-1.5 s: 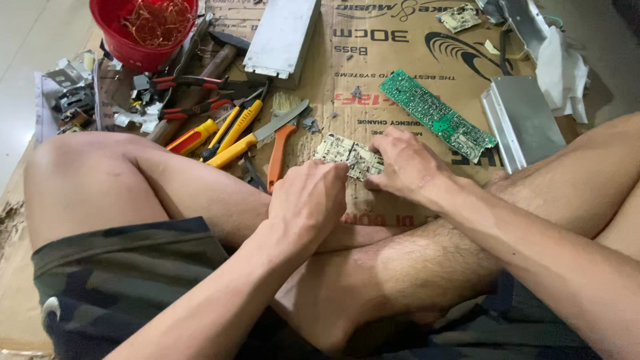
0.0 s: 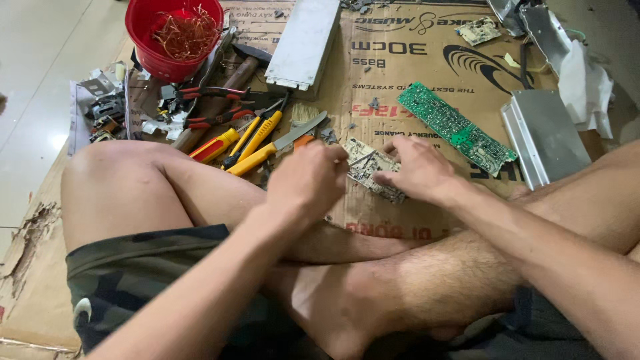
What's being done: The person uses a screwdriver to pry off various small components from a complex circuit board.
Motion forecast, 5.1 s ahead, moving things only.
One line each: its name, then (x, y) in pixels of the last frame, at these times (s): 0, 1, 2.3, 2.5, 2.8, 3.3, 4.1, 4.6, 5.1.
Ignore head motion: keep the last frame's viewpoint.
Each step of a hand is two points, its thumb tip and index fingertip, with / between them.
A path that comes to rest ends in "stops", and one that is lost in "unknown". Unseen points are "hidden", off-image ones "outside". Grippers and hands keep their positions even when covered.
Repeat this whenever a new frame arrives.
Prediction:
small cream and green circuit board: (373, 170) (392, 142) (383, 152) (382, 153) (381, 153) (385, 152) (392, 152) (389, 155) (383, 159)
red and yellow screwdriver: (228, 139) (256, 121) (332, 182) (333, 183) (335, 177) (341, 185) (324, 179) (333, 184) (336, 186)
left hand: (341, 165)/(345, 170) (257, 143)/(242, 143) (332, 187)/(321, 193) (336, 187)/(321, 196) (338, 179)/(325, 198) (346, 197)/(323, 199) (324, 168)/(320, 191) (335, 182)/(343, 172) (337, 184)/(344, 174)
right hand: (370, 176)/(385, 153) (391, 146)/(392, 139) (393, 155)/(391, 141) (395, 155)/(390, 146) (389, 159)/(390, 156) (391, 156)/(399, 157) (399, 156)/(395, 146) (399, 183)/(404, 158) (395, 185)/(399, 168)

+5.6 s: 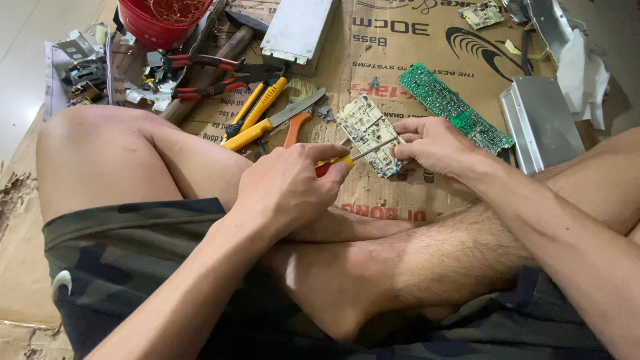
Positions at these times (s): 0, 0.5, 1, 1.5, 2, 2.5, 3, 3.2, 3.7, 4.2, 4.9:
small cream and green circuit board: (372, 136) (377, 133) (377, 122) (381, 130) (382, 132) (387, 136) (389, 128) (389, 129) (388, 129) (387, 126) (394, 124)
red and yellow screwdriver: (342, 162) (352, 161) (352, 157) (345, 147) (341, 170) (341, 175) (352, 164) (351, 165) (349, 164) (354, 167) (345, 140)
left hand: (344, 163)/(349, 152) (359, 166)/(361, 158) (353, 155)/(357, 151) (347, 145)/(351, 140) (344, 165)/(349, 160) (352, 173)/(352, 166) (352, 157)/(360, 152) (355, 161)/(358, 154) (356, 165)/(357, 155) (355, 179)/(353, 175) (355, 141)/(359, 137)
right hand: (393, 156)/(385, 131) (401, 152)/(396, 135) (401, 146)/(396, 125) (404, 138)/(403, 137) (402, 144)/(409, 131) (394, 162)/(400, 156) (398, 158)/(406, 151) (396, 159)/(406, 153) (401, 159)/(404, 150) (400, 159)/(399, 150) (402, 155)/(410, 142)

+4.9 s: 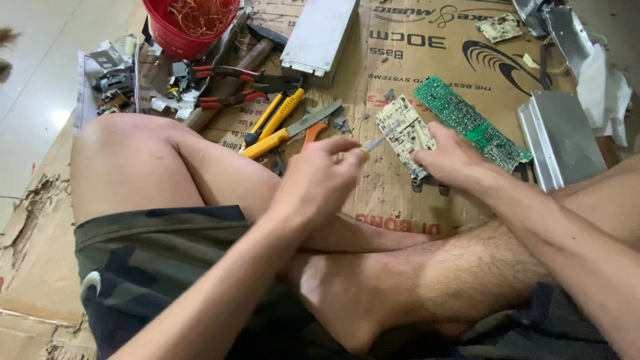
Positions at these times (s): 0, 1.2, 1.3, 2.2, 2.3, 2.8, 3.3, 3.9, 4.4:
small cream and green circuit board: (406, 138) (413, 169) (413, 168) (410, 164) (411, 164) (411, 156) (404, 153) (401, 146) (366, 147)
wooden-handled flat screwdriver: (366, 146) (366, 146) (366, 146) (366, 146) (366, 146) (366, 146) (342, 167) (353, 152) (357, 182)
red and yellow screwdriver: (358, 155) (346, 165) (346, 165) (345, 176) (342, 168) (320, 136) (268, 128) stops
left hand: (368, 155)/(372, 151) (346, 162)/(359, 154) (346, 162)/(356, 153) (348, 172)/(356, 169) (342, 162)/(349, 157) (326, 135)/(329, 124) (343, 184)/(336, 178) (343, 164)/(337, 161) (349, 178)/(346, 191)
right hand: (413, 168)/(422, 156) (409, 163)/(412, 149) (408, 162)/(409, 149) (415, 158)/(419, 144) (414, 158)/(420, 144) (410, 156)/(416, 142) (390, 163)/(398, 135) (397, 135)/(417, 135) (374, 164)/(370, 143)

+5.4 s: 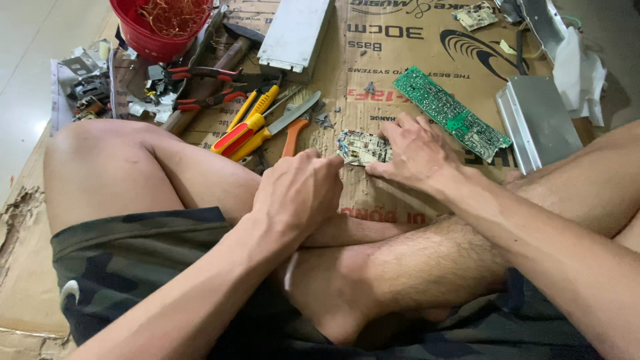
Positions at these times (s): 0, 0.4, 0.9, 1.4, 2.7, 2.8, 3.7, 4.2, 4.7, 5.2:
small cream and green circuit board: (372, 150) (368, 148) (370, 147) (369, 147) (368, 147) (367, 146) (369, 146) (371, 148) (370, 147) (388, 138)
wooden-handled flat screwdriver: (325, 170) (332, 165) hidden hidden hidden hidden hidden hidden hidden (336, 134)
left hand: (329, 182)/(332, 179) (337, 185)/(338, 177) (334, 174)/(340, 167) (335, 170)/(344, 163) (338, 173)/(345, 150) (336, 164)/(343, 143) (337, 169)/(342, 144) (342, 174)/(345, 161) (344, 167)/(346, 145) (338, 147)/(344, 144)
right hand: (364, 163)/(383, 141) (363, 163)/(380, 139) (362, 163)/(378, 139) (361, 161)/(377, 140) (364, 160)/(380, 137) (359, 162)/(379, 137) (361, 162)/(378, 138) (360, 161)/(379, 138) (357, 162)/(378, 136) (396, 135)/(409, 154)

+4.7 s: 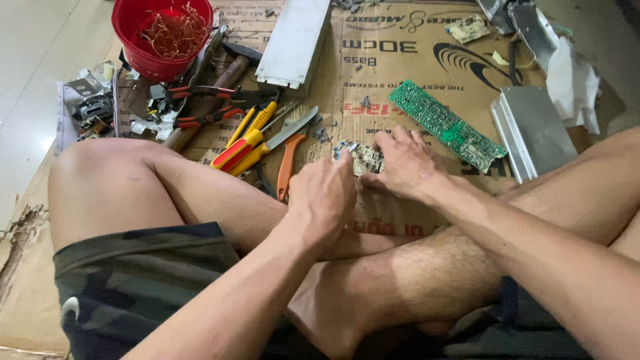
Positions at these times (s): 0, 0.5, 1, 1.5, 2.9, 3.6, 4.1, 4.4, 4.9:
small cream and green circuit board: (367, 160) (384, 151) (384, 156) stops
wooden-handled flat screwdriver: hidden (328, 158) (346, 175) (343, 172) (339, 177) (341, 181) (342, 179) (344, 179) (338, 176)
left hand: (341, 181)/(344, 159) (333, 163)/(340, 160) (342, 194)/(354, 183) (335, 193)/(348, 180) (337, 191)/(345, 189) (339, 195)/(343, 182) (339, 197)/(341, 182) (346, 188)/(344, 179) (344, 183)/(352, 176)
right hand: (355, 175)/(375, 150) (392, 148)/(406, 166) (377, 173)/(402, 146) (376, 174)/(400, 145) (375, 178)/(382, 150) (374, 179)/(380, 149) (372, 179)/(379, 145) (372, 179)/(379, 144) (373, 181)/(381, 140)

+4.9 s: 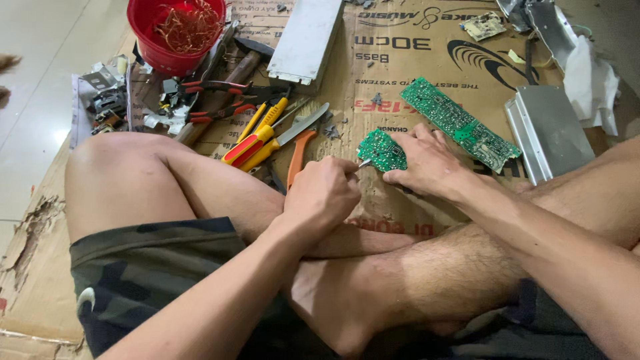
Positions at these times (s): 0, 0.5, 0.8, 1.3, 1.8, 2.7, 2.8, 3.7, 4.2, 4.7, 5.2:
small cream and green circuit board: (391, 155) (394, 155) (394, 157) (399, 168) (402, 169) (403, 169) (402, 169) (402, 169) (397, 174) (405, 175) (406, 177)
wooden-handled flat screwdriver: (348, 173) (354, 167) (353, 164) (366, 172) stops
red and yellow screwdriver: (261, 135) (261, 135) (261, 135) (261, 135) (254, 139) (250, 144) (249, 150) (251, 148) (271, 175) stops
yellow-handled knife: (278, 141) (278, 141) (278, 141) (278, 141) (278, 141) (285, 140) (282, 141) (302, 143) (314, 151) stops
yellow and black utility cutter: (265, 118) (265, 118) (265, 118) (265, 118) (265, 118) (265, 118) (265, 118) (264, 122) (254, 25) (328, 169) (347, 165)
left hand: (354, 180)/(362, 174) (354, 184)/(362, 176) (352, 174)/(361, 171) (303, 146)/(297, 142) (273, 137)/(264, 130) (272, 149)/(266, 145) (266, 149)/(261, 148) (272, 147)/(243, 130) (279, 47)/(267, 37) (348, 167)/(329, 155) (338, 175)/(343, 173)
right hand: (382, 178)/(391, 138) (391, 181)/(409, 147) (389, 180)/(405, 143) (381, 159)/(393, 156) (394, 155)/(393, 149) (397, 153)/(396, 151) (395, 151)/(396, 148) (395, 152)/(396, 147) (387, 151)/(393, 137) (389, 152)/(389, 152) (392, 154)/(391, 154)

